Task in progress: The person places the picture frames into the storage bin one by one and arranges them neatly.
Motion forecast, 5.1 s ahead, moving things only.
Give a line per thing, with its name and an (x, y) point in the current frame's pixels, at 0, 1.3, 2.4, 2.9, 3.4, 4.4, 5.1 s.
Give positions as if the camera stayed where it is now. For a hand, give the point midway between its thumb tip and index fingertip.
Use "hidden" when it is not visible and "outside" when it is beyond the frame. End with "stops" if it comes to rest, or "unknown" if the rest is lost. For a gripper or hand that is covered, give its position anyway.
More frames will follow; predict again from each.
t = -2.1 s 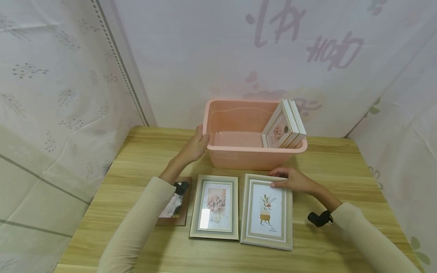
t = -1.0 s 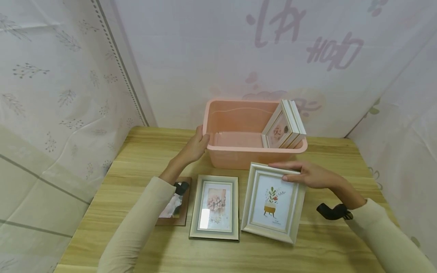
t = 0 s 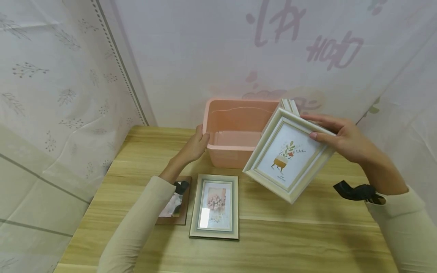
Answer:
cream picture frame with plant print: (287, 155) (294, 104) (279, 110) (277, 114) (274, 118) (271, 124) (270, 125)
right hand: (303, 126) (321, 84) (297, 92) (290, 97) (286, 104) (275, 117) (271, 119)

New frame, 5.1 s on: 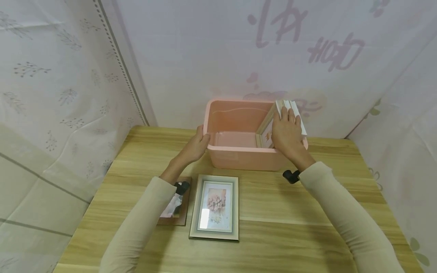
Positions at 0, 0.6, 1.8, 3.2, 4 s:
right hand: (272, 120) (269, 118) (239, 145) (224, 181) (222, 182)

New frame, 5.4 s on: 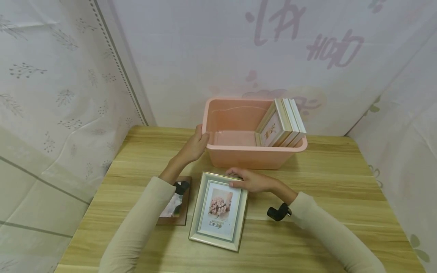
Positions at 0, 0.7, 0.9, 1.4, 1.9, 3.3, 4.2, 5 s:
silver picture frame with pink bouquet print: (219, 210) (227, 199) (232, 191) (241, 173) (250, 154) (269, 103) (270, 107) (268, 116)
right hand: (222, 182) (227, 171) (233, 164) (245, 145) (259, 125) (290, 79) (288, 88) (280, 98)

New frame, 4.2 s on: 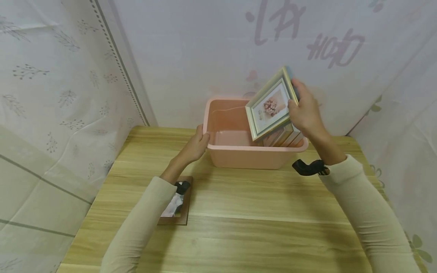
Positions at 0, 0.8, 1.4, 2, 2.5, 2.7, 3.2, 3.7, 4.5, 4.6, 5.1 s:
silver picture frame with pink bouquet print: (271, 106) (269, 115) (267, 119) (262, 120) (258, 121) (258, 121) (258, 122) (263, 125) stops
left hand: (203, 128) (203, 127) (203, 128) (203, 127) (203, 127) (203, 127) (203, 127) (203, 127) (201, 130) (198, 134) (180, 161)
right hand: (288, 87) (281, 97) (276, 103) (266, 109) (260, 115) (260, 117) (260, 115) (267, 114) (280, 125) stops

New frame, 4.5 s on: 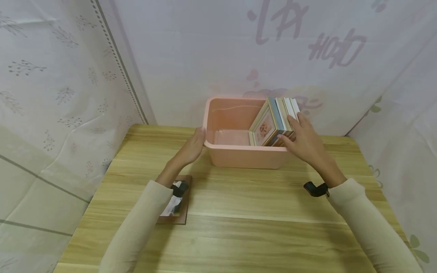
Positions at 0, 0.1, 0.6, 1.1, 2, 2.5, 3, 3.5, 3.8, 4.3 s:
small brown wooden picture frame: (174, 201) (174, 201) (174, 201) (174, 201) (174, 200) (181, 196) (192, 189) (203, 178) (208, 159) (218, 127)
left hand: (201, 129) (198, 133) (179, 160) (177, 180) (178, 185) (187, 180) (201, 174) (208, 160) (209, 144) (217, 116)

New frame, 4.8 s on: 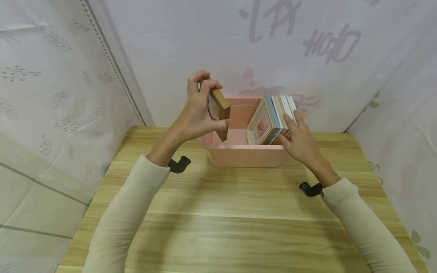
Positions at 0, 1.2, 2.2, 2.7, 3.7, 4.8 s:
small brown wooden picture frame: hidden (236, 115) (239, 125) (239, 125) (246, 121) (251, 132)

